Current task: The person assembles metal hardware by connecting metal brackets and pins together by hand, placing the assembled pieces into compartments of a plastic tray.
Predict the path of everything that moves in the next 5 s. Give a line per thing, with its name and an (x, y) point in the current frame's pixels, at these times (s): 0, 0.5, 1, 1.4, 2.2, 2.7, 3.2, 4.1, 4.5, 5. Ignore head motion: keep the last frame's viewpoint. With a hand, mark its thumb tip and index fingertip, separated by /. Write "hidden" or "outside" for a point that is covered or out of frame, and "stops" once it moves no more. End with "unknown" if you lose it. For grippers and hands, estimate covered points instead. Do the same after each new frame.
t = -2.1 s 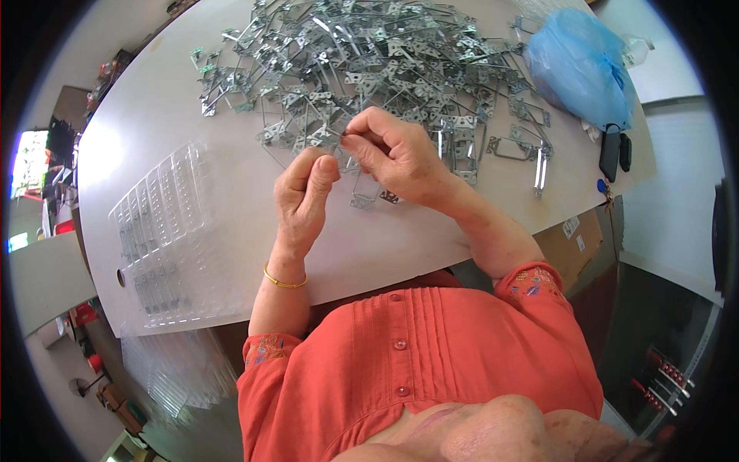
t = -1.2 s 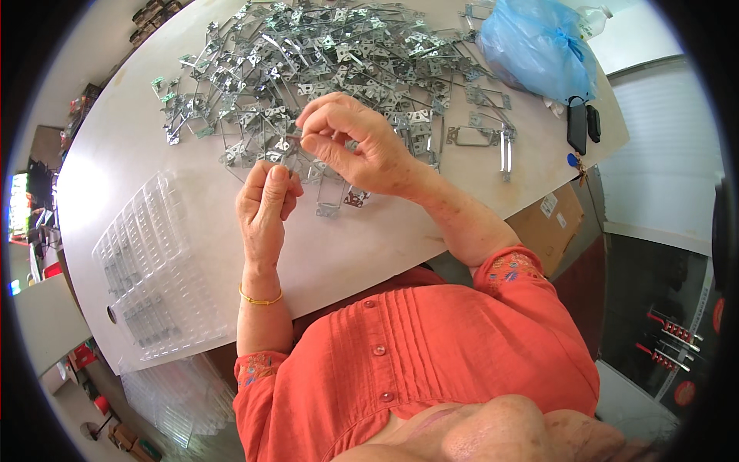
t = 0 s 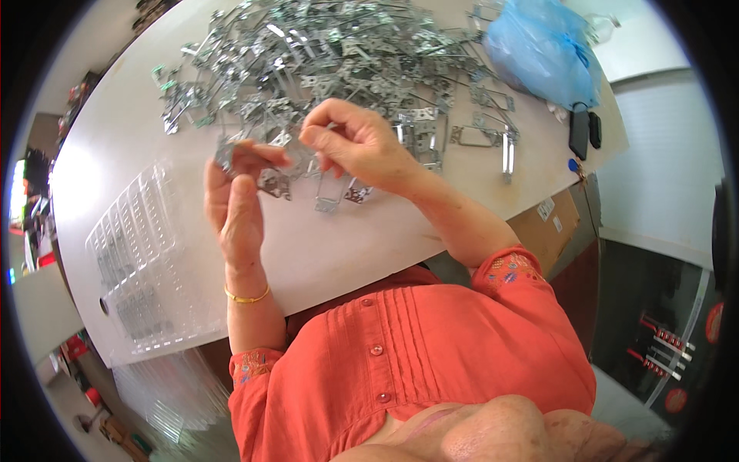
metal bracket with two rails: (248, 169) (287, 172) (286, 173) (290, 163) (308, 178) (276, 174) (281, 156) (318, 170) (281, 172) (297, 156)
small dark metal pin: (298, 133) (301, 132) (297, 139) (296, 145) (301, 134) (296, 138) (300, 139) (317, 123) (297, 147) (302, 148)
left hand: (239, 178)/(242, 137) (270, 154)/(299, 148) (272, 152)/(296, 147) (295, 162)/(295, 152) (326, 182)/(317, 168) (260, 155)/(288, 152) (276, 158)/(289, 151) (324, 185)/(331, 176) (268, 152)/(293, 152) (302, 162)/(296, 159)
right hand: (304, 138)/(303, 142) (311, 139)/(314, 131) (311, 145)/(313, 141) (308, 148)/(307, 136) (315, 137)/(314, 136) (309, 144)/(310, 144) (312, 143)/(310, 137) (320, 128)/(326, 134) (311, 153)/(308, 153) (312, 145)/(310, 156)

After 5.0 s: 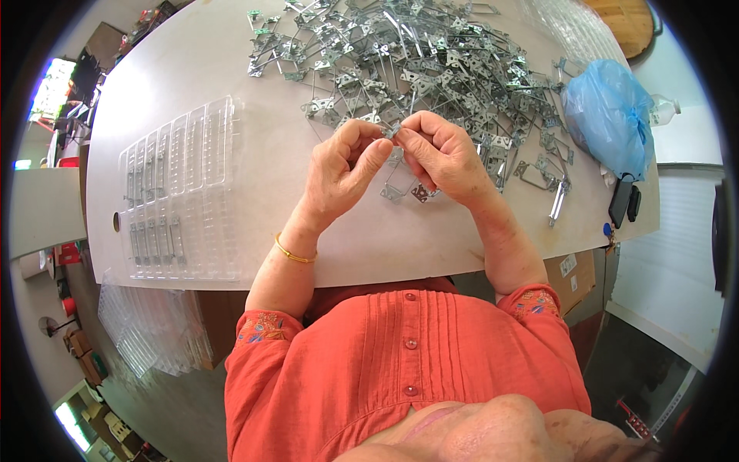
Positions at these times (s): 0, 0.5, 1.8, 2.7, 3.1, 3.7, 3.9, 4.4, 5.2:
metal bracket with two rails: (382, 137) (382, 128) (400, 147) (161, 174) (165, 170) (169, 169) stops
small dark metal pin: (391, 132) (400, 133) (444, 92) (410, 106) (410, 106) (411, 108) (409, 109) (407, 110) (434, 94)
left hand: (387, 145)/(379, 141) (381, 137)/(378, 131) (380, 172)/(382, 160) (165, 170)/(166, 171) (165, 170)/(167, 169) (169, 177)/(173, 173) (169, 176)/(171, 172) (165, 177)/(167, 171) (156, 172)/(158, 170)
right hand: (402, 132)/(396, 142) (411, 135)/(407, 141) (446, 104)/(430, 104) (414, 117)/(402, 120) (417, 118)/(403, 119) (417, 118)/(404, 121) (416, 119)/(404, 120) (414, 121)/(402, 123) (436, 105)/(424, 107)

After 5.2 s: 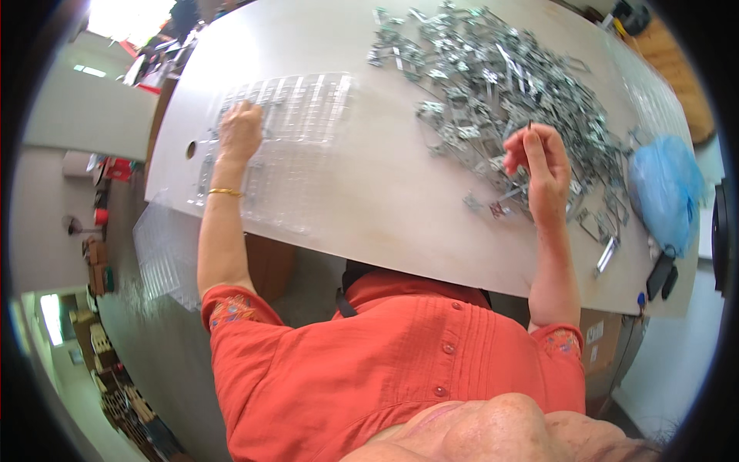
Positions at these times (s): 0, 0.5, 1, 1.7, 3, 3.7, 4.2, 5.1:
small dark metal pin: (529, 126) (559, 120) (541, 119) (521, 122) (525, 124) (508, 133) (502, 136) (498, 137)
metal bracket with two rails: hidden hidden (430, 105) (434, 115) (449, 151) (483, 158) (479, 152) (470, 143)
left hand: (253, 117)/(255, 116) (414, 122)/(412, 114) (442, 105)/(422, 87) (449, 122)/(436, 91) (461, 150)/(465, 110) (471, 136)/(484, 161) (462, 128)/(487, 173) (472, 147)/(463, 149)
right hand: (529, 135)/(519, 135) (562, 129)/(550, 129) (544, 129)/(533, 130) (525, 133)/(517, 129) (527, 136)/(516, 130) (511, 146)/(502, 140) (507, 148)/(500, 141) (504, 149)/(506, 145)

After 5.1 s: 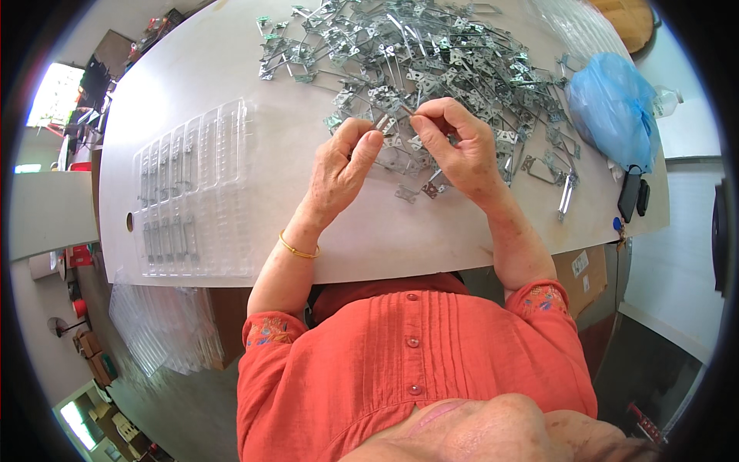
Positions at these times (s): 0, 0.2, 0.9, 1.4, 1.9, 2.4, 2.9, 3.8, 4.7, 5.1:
small dark metal pin: (408, 113) (407, 115) (404, 120) (397, 120) (401, 125) (410, 121) (399, 123) (396, 133) (408, 109) (399, 118)
metal bracket with two rails: (379, 129) (386, 132) (399, 151) (373, 143) (381, 136) (401, 152) (373, 140) (381, 136) (373, 135) (361, 132)
left hand: (381, 134)/(375, 137) (387, 141)/(379, 142) (407, 162)/(396, 145) (352, 115)/(388, 136) (377, 135)/(387, 143) (398, 156)/(396, 160) (357, 118)/(384, 141) (381, 135)/(378, 138) (376, 158)/(373, 103) (363, 140)/(371, 109)
right hand: (417, 124)/(419, 119) (418, 124)/(419, 119) (417, 123)/(411, 120) (407, 128)/(404, 126) (410, 125)/(398, 127) (416, 123)/(413, 138) (411, 127)/(407, 132) (408, 139)/(402, 145) (420, 116)/(409, 118) (408, 128)/(405, 128)

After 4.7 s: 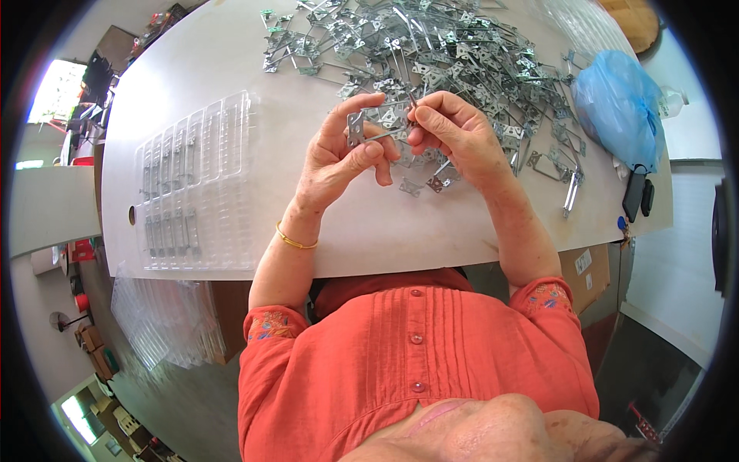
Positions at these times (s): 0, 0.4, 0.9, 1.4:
small dark metal pin: (412, 102) (402, 111) (394, 122) (396, 124)
metal bracket with two rails: (376, 128) (364, 125) (373, 150) (381, 137)
left hand: (379, 150)/(377, 96) (366, 132)/(374, 102) (377, 132)/(393, 130) (391, 144)/(387, 135)
right hand: (424, 109)/(413, 111) (412, 121)/(409, 122) (407, 135)/(404, 134) (408, 134)/(400, 119)

